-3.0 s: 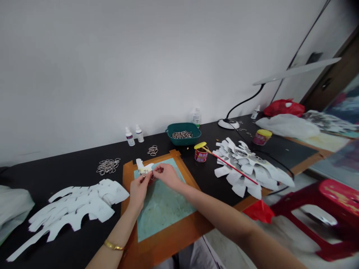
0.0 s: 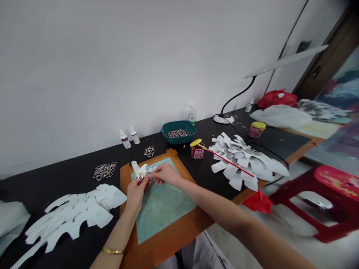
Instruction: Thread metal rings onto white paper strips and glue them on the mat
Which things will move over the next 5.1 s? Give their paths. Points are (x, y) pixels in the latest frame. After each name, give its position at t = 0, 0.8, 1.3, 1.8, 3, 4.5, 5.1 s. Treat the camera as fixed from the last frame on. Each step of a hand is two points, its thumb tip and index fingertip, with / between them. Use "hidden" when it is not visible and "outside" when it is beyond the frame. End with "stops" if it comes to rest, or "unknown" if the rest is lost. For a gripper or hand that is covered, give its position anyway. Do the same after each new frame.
right hand: (146, 176)/(153, 179) (152, 169)/(157, 174) (150, 176)/(154, 180) (149, 175)/(154, 180) (147, 170)/(157, 178) (147, 171)/(148, 172) (147, 171)/(142, 163)

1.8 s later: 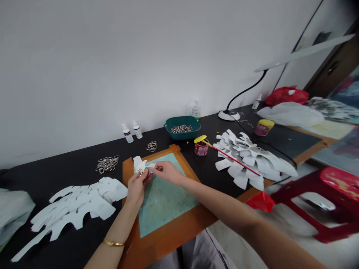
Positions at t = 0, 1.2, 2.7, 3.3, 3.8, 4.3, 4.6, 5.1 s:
right hand: (151, 170)/(157, 175) (150, 165)/(159, 173) (149, 166)/(150, 167) (150, 166)/(145, 158) (157, 155)/(154, 151) (153, 170)/(151, 152) (151, 170)/(149, 155) (149, 169)/(149, 155)

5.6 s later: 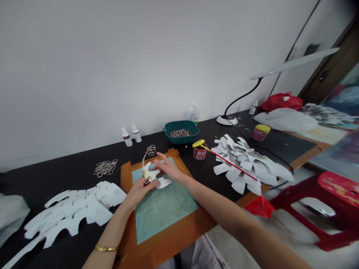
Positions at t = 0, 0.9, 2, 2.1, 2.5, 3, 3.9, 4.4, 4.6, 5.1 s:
white paper strip with tabs: (150, 174) (149, 176) (149, 172) (150, 172) (150, 171) (148, 168) (148, 169) (147, 168) (147, 168) (148, 171)
metal rings: (146, 181) (145, 183) (151, 181) (151, 180) (154, 179) hidden hidden hidden hidden hidden
left hand: (158, 182)/(156, 182) (149, 178)/(147, 173) (151, 177)/(149, 176) unknown
right hand: (154, 163)/(154, 155) (151, 172)/(150, 158) (152, 171)/(150, 156) (152, 170)/(150, 155) (154, 165)/(154, 153) (149, 175)/(148, 154) (153, 172)/(151, 158) (150, 174)/(151, 176) (150, 175)/(151, 176) (152, 169)/(152, 171)

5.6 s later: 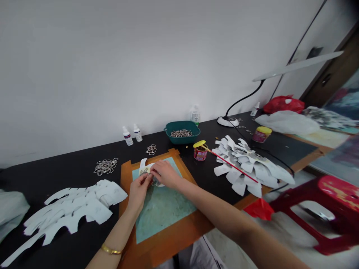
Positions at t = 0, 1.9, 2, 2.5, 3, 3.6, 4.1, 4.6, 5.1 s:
white paper strip with tabs: (146, 169) (152, 175) (152, 175) (152, 169) (146, 165) (146, 166) stops
right hand: (151, 172)/(151, 174) (151, 174)/(153, 174) (151, 174)/(155, 173) (151, 166)/(156, 164) (148, 174)/(150, 177) (149, 171)/(153, 174) (147, 173)/(152, 176) (148, 172)/(154, 178) (150, 174)/(155, 176)

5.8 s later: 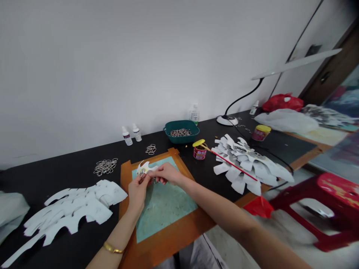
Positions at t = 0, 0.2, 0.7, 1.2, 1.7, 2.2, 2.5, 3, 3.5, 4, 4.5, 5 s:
white paper strip with tabs: (145, 168) (145, 168) (143, 169) (142, 169) (146, 169) (148, 170) (148, 170) (146, 168) (146, 168) (148, 171) (151, 168) (153, 172)
left hand: (151, 173)/(149, 174) (150, 172)/(150, 174) (147, 172)/(147, 174) (147, 171)/(147, 174) (145, 171)/(144, 172) (145, 171)/(144, 171) (142, 172)/(141, 170) (147, 172)/(146, 172) (146, 171)/(146, 171) (147, 172)/(146, 172) (151, 172)/(153, 172) (154, 175)/(154, 172)
right hand: (147, 174)/(154, 179) (148, 174)/(154, 178) (146, 175)/(153, 179) (146, 175)/(153, 179) (147, 176)/(149, 168) (149, 177)/(152, 179) (151, 165)/(152, 169) (143, 172)/(150, 172) (147, 170)/(147, 170) (147, 172)/(141, 169) (151, 167)/(149, 158) (151, 166)/(151, 160)

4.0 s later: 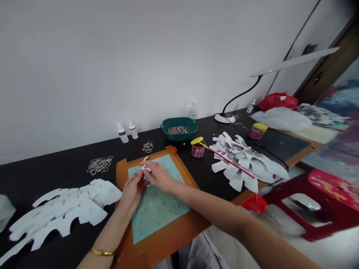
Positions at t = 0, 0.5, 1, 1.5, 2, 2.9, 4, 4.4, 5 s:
white paper strip with tabs: (145, 169) (148, 166) (150, 170) (151, 169) (156, 174) (151, 174) (150, 178) stops
left hand: (143, 170)/(143, 170) (148, 171)/(150, 170) (151, 173)/(151, 170) (145, 170)/(146, 170) (151, 173)/(152, 172) (153, 174)/(153, 177) (150, 173)/(146, 173) unknown
right hand: (144, 171)/(137, 167) (148, 165)/(146, 156) (149, 164)/(148, 158) (145, 170)/(144, 153) (152, 161)/(154, 147) (151, 162)/(152, 147) (148, 168)/(149, 150) (149, 167)/(151, 148) (149, 167)/(152, 148)

